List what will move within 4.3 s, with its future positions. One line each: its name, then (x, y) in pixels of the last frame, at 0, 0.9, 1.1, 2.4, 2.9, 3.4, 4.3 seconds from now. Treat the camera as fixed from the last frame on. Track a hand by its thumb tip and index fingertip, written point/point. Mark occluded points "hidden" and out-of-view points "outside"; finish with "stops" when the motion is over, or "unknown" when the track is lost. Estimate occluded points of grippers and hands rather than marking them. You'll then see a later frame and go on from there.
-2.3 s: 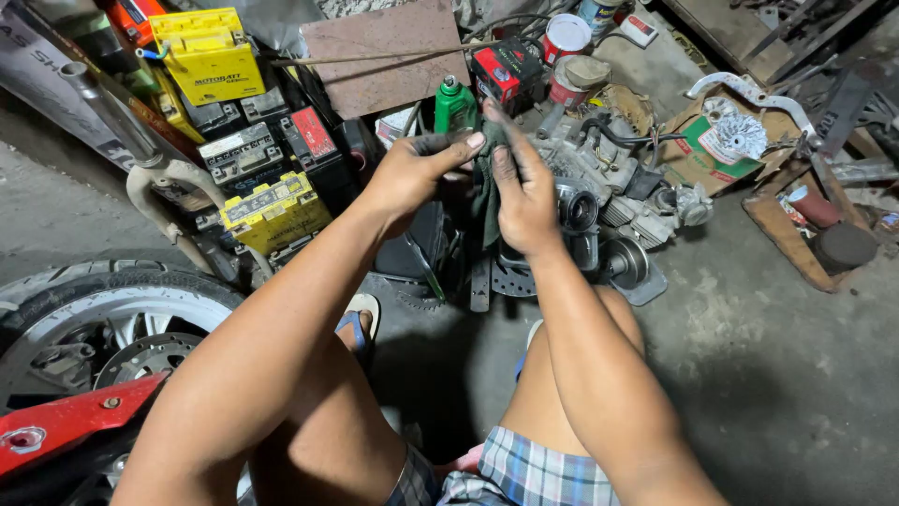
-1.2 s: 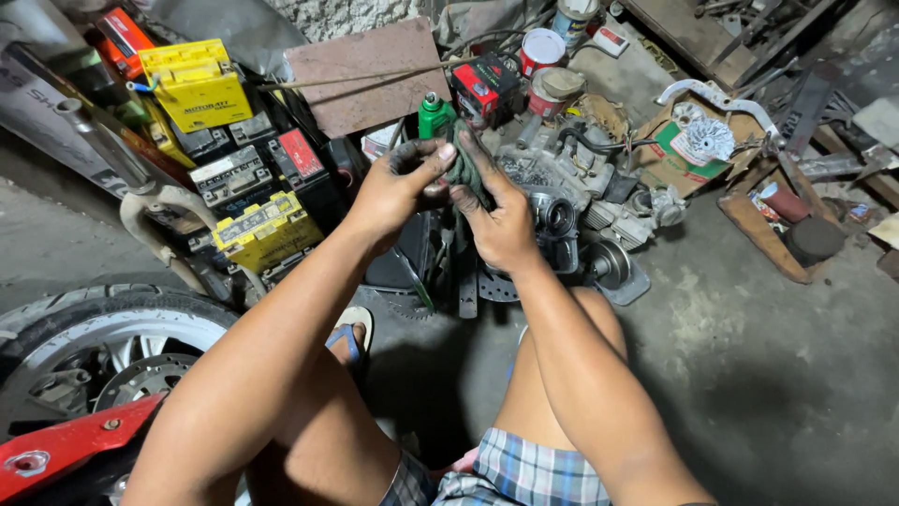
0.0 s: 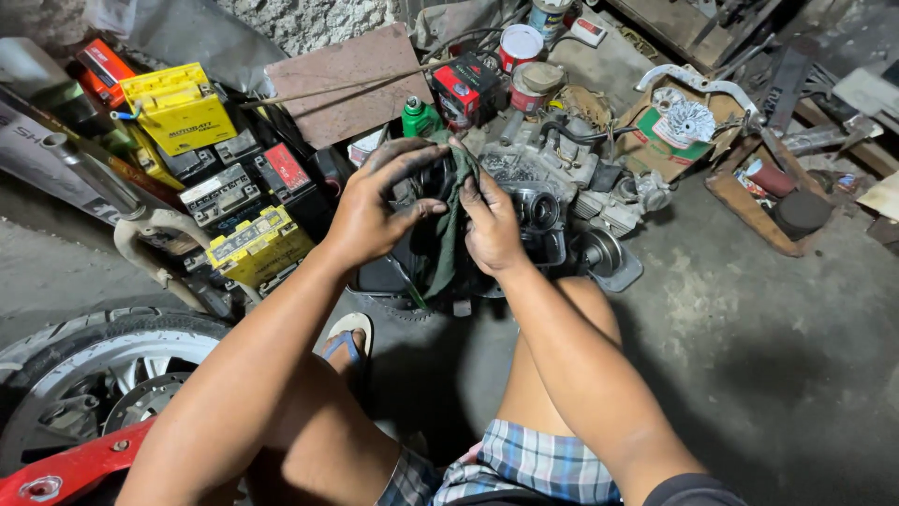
dark green rag: (449, 211) (469, 219) (461, 194) (472, 189) (463, 194) (461, 200) (459, 204)
left hand: (446, 205)/(444, 149) (422, 156)/(438, 158) (426, 160)/(438, 158) (431, 177)/(427, 156) (439, 181)/(424, 145) (422, 202)/(416, 176) (422, 192)/(389, 145)
right hand: (464, 170)/(458, 146) (467, 161)/(469, 147) (450, 172)/(455, 144) (477, 164)/(477, 140) (474, 170)/(475, 147) stops

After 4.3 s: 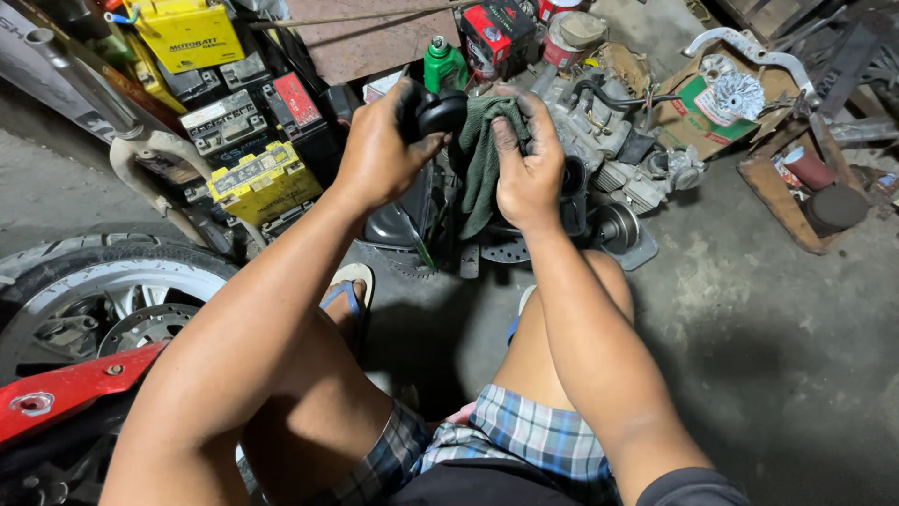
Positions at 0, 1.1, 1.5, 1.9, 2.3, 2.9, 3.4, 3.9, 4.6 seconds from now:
round black carburetor cap: (441, 114) (461, 117) (454, 122) (442, 124) (447, 120) (437, 123) (457, 115) (443, 127) (466, 94)
dark green rag: (482, 155) (495, 148) (491, 143) (473, 144) (480, 149) (474, 155) (506, 150) (469, 142) (481, 148)
left hand: (441, 139)/(410, 82) (461, 139)/(443, 100) (453, 149)/(437, 93) (449, 153)/(432, 107) (448, 146)/(432, 95) (448, 147)/(442, 108) (447, 137)/(440, 106) (455, 147)/(447, 118) (466, 115)/(448, 88)
right hand: (500, 119)/(503, 94) (517, 112)/(527, 87) (501, 124)/(510, 91) (482, 135)/(487, 104) (493, 126)/(499, 97) (485, 132)/(494, 99) (537, 106)/(556, 91) (471, 136)/(479, 108) (489, 125)/(505, 91)

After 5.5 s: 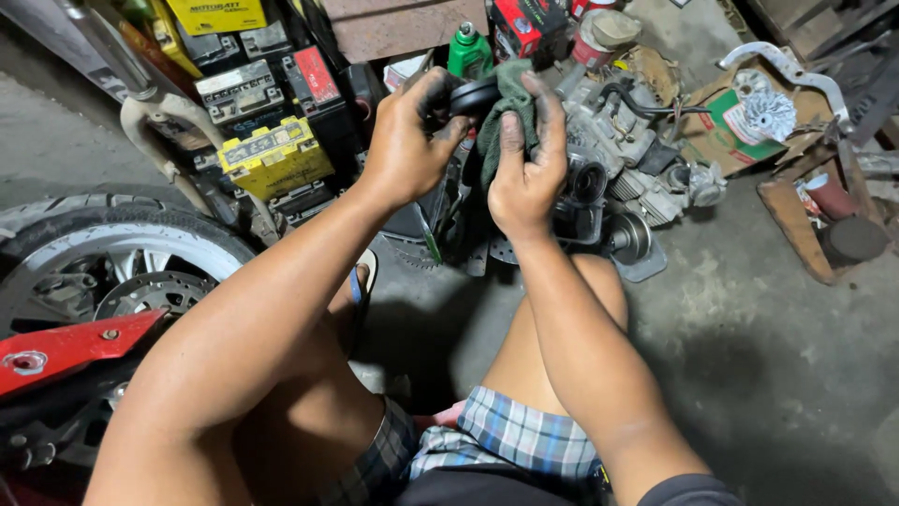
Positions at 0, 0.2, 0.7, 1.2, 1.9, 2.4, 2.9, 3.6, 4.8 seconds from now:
round black carburetor cap: (473, 96) (460, 98) (474, 96) (458, 111) (464, 107) (464, 111) (464, 101) (462, 99) (464, 114)
left hand: (461, 118)/(455, 90) (460, 116)/(457, 86) (465, 122)/(461, 86) (472, 127)/(447, 99) (480, 123)/(454, 92) (476, 132)/(455, 99) (470, 119)/(448, 96) (472, 113)/(446, 91) (480, 127)/(468, 90)
right hand: (514, 118)/(528, 85) (491, 129)/(503, 93) (524, 111)/(537, 81) (516, 115)/(535, 78) (508, 121)/(525, 84) (506, 125)/(518, 91) (505, 123)/(516, 92) (511, 120)/(522, 89) (502, 120)/(513, 82)

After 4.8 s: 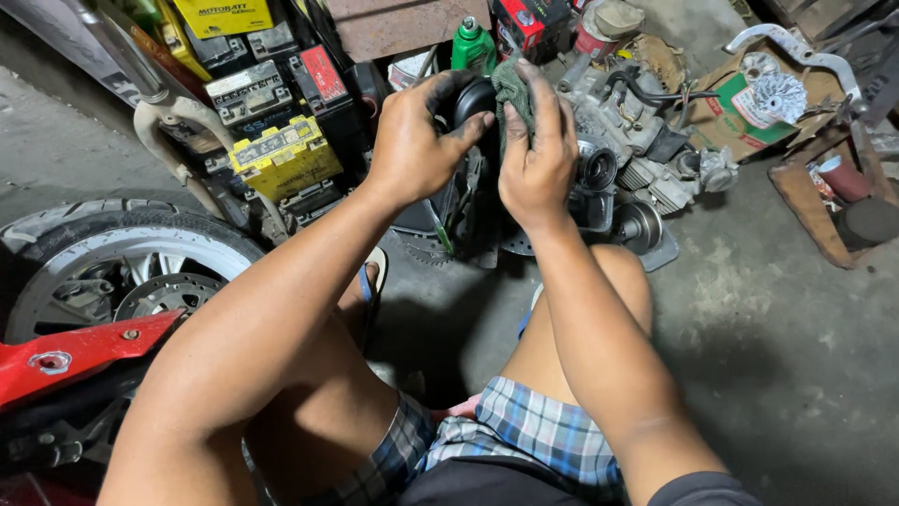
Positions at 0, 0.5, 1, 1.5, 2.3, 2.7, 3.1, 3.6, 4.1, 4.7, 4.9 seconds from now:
round black carburetor cap: (475, 103) (472, 104) (480, 104) (464, 76) (459, 89) (467, 96) (473, 69) (465, 69) (483, 91) (464, 67) (465, 71)
dark green rag: (510, 98) (524, 123) (519, 121) (491, 147) (510, 136) (503, 139) (496, 164) (528, 140) (510, 139) (510, 121) (511, 148)
left hand: (491, 115)/(479, 79) (481, 108)/(467, 74) (479, 104)/(474, 74) (455, 76)/(450, 57) (423, 43)/(477, 84) (490, 88)/(495, 74) (455, 58)/(478, 42) (427, 40)/(465, 72) (495, 95)/(507, 70) (428, 33)/(457, 55) (427, 34)/(477, 52)
right hand: (514, 107)/(524, 68) (550, 96)/(561, 67) (549, 102)/(566, 69) (522, 110)/(541, 76) (534, 107)/(555, 70) (501, 119)/(530, 58) (534, 103)/(570, 52) (566, 98)/(584, 74) (522, 111)/(550, 72) (523, 116)/(560, 73) (545, 106)/(582, 68)

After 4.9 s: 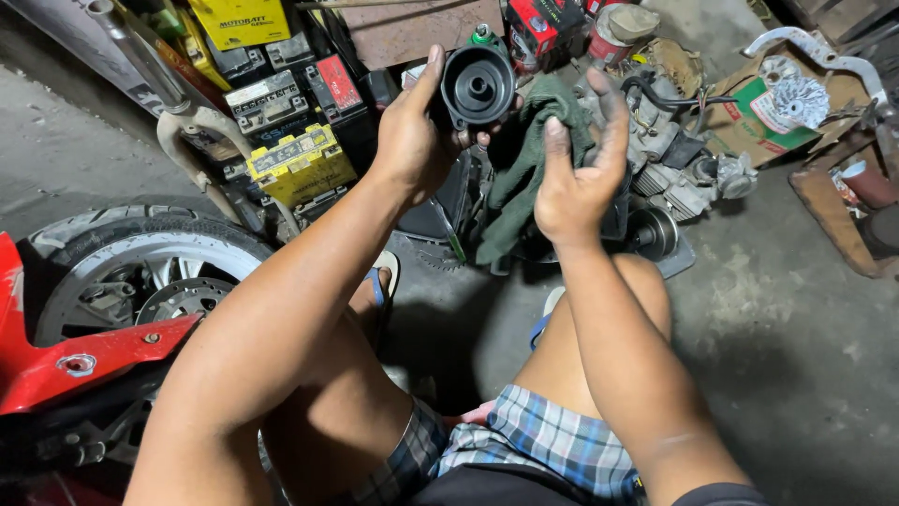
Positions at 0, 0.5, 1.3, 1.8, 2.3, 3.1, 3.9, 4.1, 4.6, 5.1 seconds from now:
round black carburetor cap: (478, 86) (476, 93) (484, 112) (480, 115) (477, 122) (524, 116) (634, 124) (638, 137) (638, 150) (664, 141)
dark green rag: (523, 162) (530, 160) (489, 190) (501, 237) stops
left hand: (440, 50)/(490, 67) (460, 67)/(464, 82) (484, 102)/(490, 94) (497, 131)/(472, 81) (489, 154)/(468, 74) (458, 89)/(462, 100) (581, 221)/(586, 121) (592, 227)/(597, 133) (601, 214)/(606, 151) (605, 195)/(589, 134)
right hand: (557, 120)/(594, 82) (559, 118)/(574, 91) (509, 191)/(492, 170) (526, 170)/(521, 157) (506, 134)/(514, 122) (553, 133)/(558, 121) (667, 135)/(665, 126) (673, 142)/(667, 131) (670, 141)/(662, 133) (697, 131)/(691, 124)

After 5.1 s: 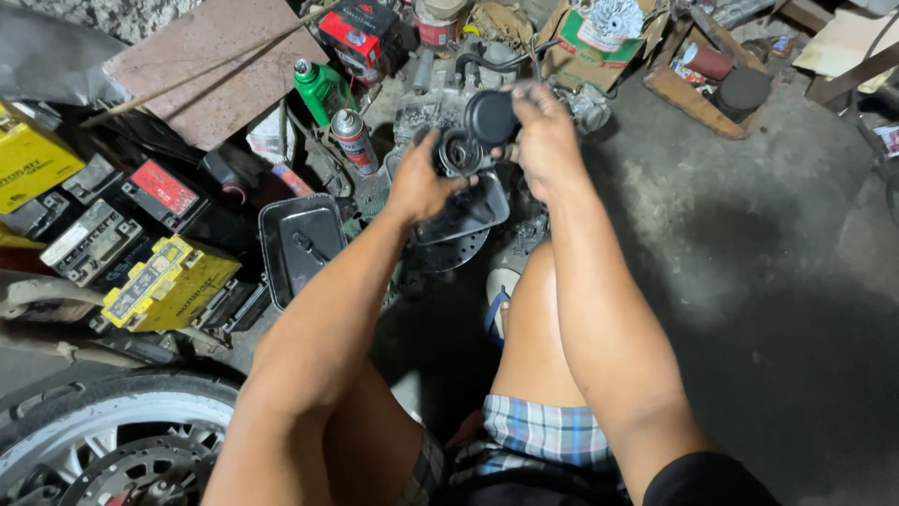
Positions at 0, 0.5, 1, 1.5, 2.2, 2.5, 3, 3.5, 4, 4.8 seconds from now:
round black carburetor cap: (492, 118) (485, 106) (371, 141) (278, 177) (252, 180) (256, 177) (273, 179) (278, 183) (281, 183) (292, 176)
metal carburetor body: (455, 153) (428, 141) (321, 190) (160, 265) (94, 280) (104, 274) (134, 273) (148, 274) (154, 269) (222, 272)
left hand: (475, 182)/(436, 130) (460, 166)/(414, 114) (386, 166)/(351, 118) (296, 202)/(261, 147) (281, 212)/(222, 155) (281, 212)/(227, 154) (306, 207)/(243, 155) (300, 214)/(246, 160) (313, 218)/(241, 155) (297, 179)/(278, 161)
right hand: (516, 98)/(507, 93) (468, 110)/(495, 75) (351, 146)/(366, 96) (270, 215)/(275, 136) (252, 231)/(245, 141) (255, 229)/(254, 128) (273, 225)/(274, 119) (269, 232)/(273, 118) (271, 230)/(282, 115) (292, 228)/(290, 121)

